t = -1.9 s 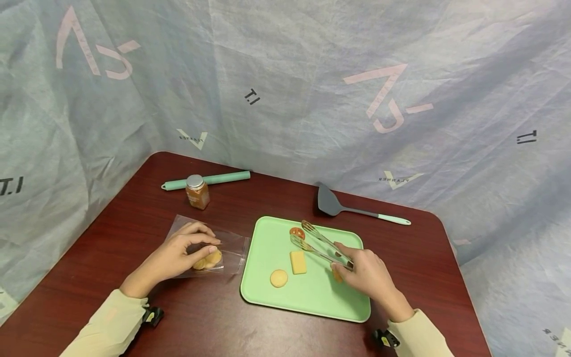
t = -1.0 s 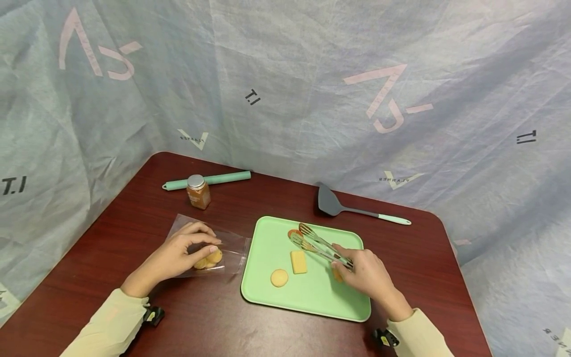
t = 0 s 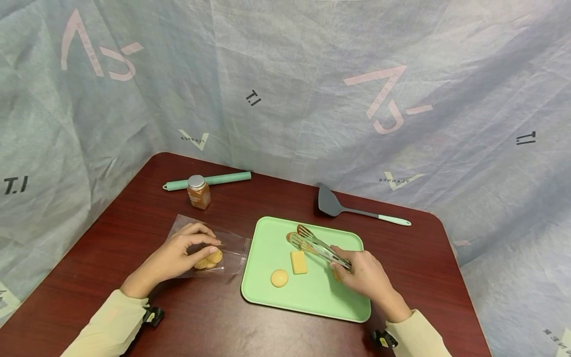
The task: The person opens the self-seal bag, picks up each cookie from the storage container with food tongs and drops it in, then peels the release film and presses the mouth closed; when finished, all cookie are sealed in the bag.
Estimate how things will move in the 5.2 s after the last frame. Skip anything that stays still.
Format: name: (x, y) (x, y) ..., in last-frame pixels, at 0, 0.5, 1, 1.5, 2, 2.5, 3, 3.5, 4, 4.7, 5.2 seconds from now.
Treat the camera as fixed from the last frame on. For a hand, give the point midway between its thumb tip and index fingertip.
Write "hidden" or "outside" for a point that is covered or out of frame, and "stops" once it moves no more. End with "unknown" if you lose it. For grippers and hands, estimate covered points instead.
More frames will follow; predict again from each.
metal food tongs: (324, 251) (322, 252) (321, 252) (321, 251) (320, 252) (310, 257) (310, 258) (283, 266) (255, 262) (243, 258) (244, 258)
brown pretzel-shaped cookie: (294, 238) (291, 241) (291, 240) (293, 239) (279, 245) (279, 245) (276, 247) (246, 259) (218, 256) hidden hidden
right hand: (333, 256) (332, 257) (330, 256) (331, 256) (328, 256) (320, 260) (318, 262) (294, 271) (265, 268) (248, 261) (253, 263)

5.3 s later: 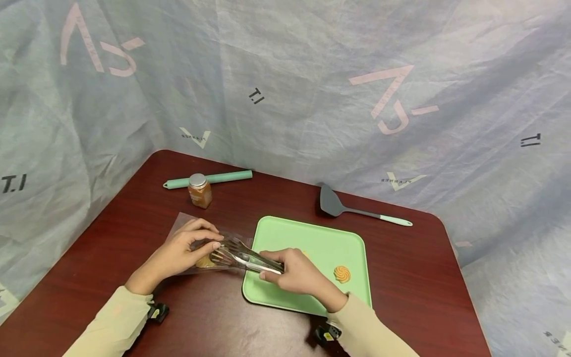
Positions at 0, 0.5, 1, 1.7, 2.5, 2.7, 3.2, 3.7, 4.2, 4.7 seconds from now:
metal food tongs: (251, 259) (324, 259) (380, 280) (374, 274) (378, 274) (377, 270) (377, 269) (375, 268) (369, 267) (326, 262)
orange swirl cookie: (342, 274) (342, 274) (342, 274) (343, 262) (343, 262) (344, 258) (344, 254) (342, 254) (337, 252) (293, 252)
right hand: (261, 265) (333, 266) (390, 286) (383, 279) (389, 280) (386, 276) (387, 275) (385, 275) (380, 273) (337, 267)

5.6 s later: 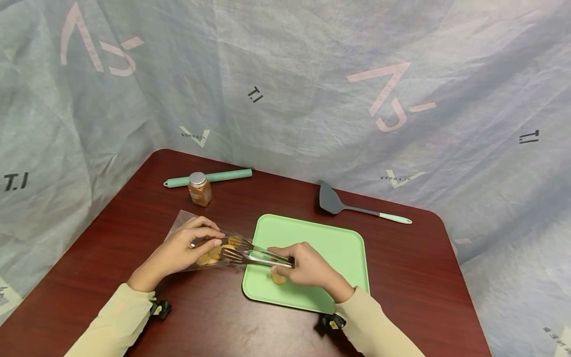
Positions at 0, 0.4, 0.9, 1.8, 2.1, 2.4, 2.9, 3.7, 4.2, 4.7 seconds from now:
metal food tongs: (259, 256) (248, 253) (252, 254) (335, 268) (332, 271) (338, 268) (341, 269) (337, 265) stops
right hand: (272, 261) (259, 259) (263, 259) (345, 274) (343, 278) (351, 277) (355, 276) (349, 272) stops

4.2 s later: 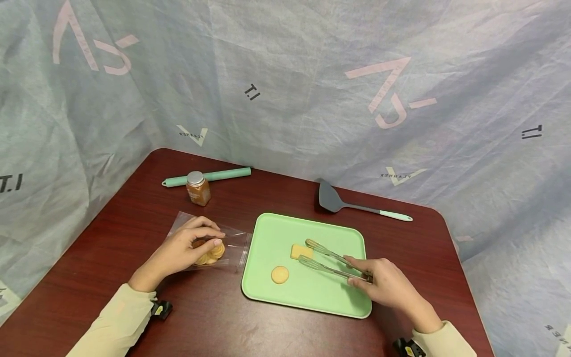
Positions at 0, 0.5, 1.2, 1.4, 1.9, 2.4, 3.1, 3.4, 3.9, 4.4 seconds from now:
metal food tongs: (335, 263) (333, 265) (313, 260) (299, 258) (262, 258) (252, 254) (249, 252) (261, 254) (302, 274) (319, 272)
rectangular yellow cookie: (302, 252) (296, 251) (274, 250) (258, 250) (220, 251) (211, 253) (208, 258) stops
right hand: (348, 270) (345, 271) (325, 267) (310, 265) (274, 266) (265, 263) (262, 259) (275, 261) (313, 278) (331, 277)

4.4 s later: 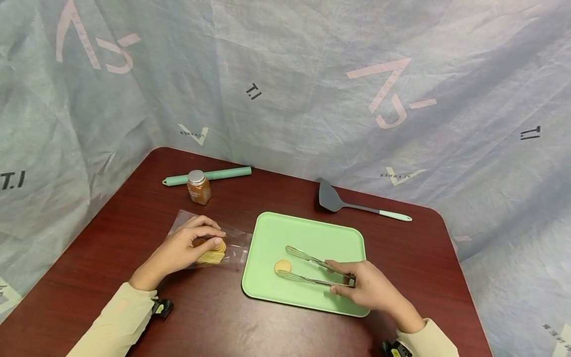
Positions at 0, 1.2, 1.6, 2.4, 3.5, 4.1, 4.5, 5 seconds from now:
metal food tongs: (319, 271) (322, 264) (322, 263) (313, 259) (257, 256) (293, 262) (371, 267) (389, 277)
round yellow cookie: (283, 268) (288, 254) (289, 254) (281, 251) (226, 246) stops
right hand: (330, 276) (334, 269) (333, 268) (326, 264) (267, 263) (304, 264) (371, 260) (396, 266)

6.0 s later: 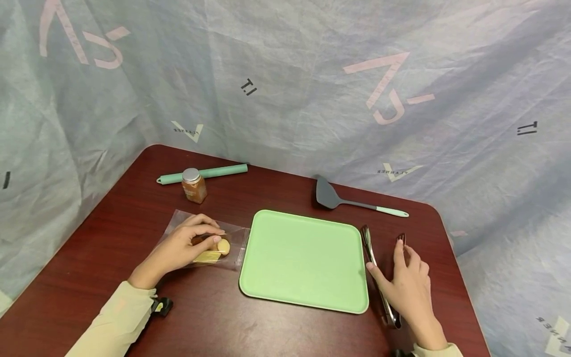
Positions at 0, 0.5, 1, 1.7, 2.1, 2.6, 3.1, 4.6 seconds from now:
left hand: (223, 238) (224, 237) (235, 213) (246, 230) (243, 229) (243, 229) (241, 229) (246, 229)
right hand: (387, 252) (319, 237) (267, 236) (252, 236) stops

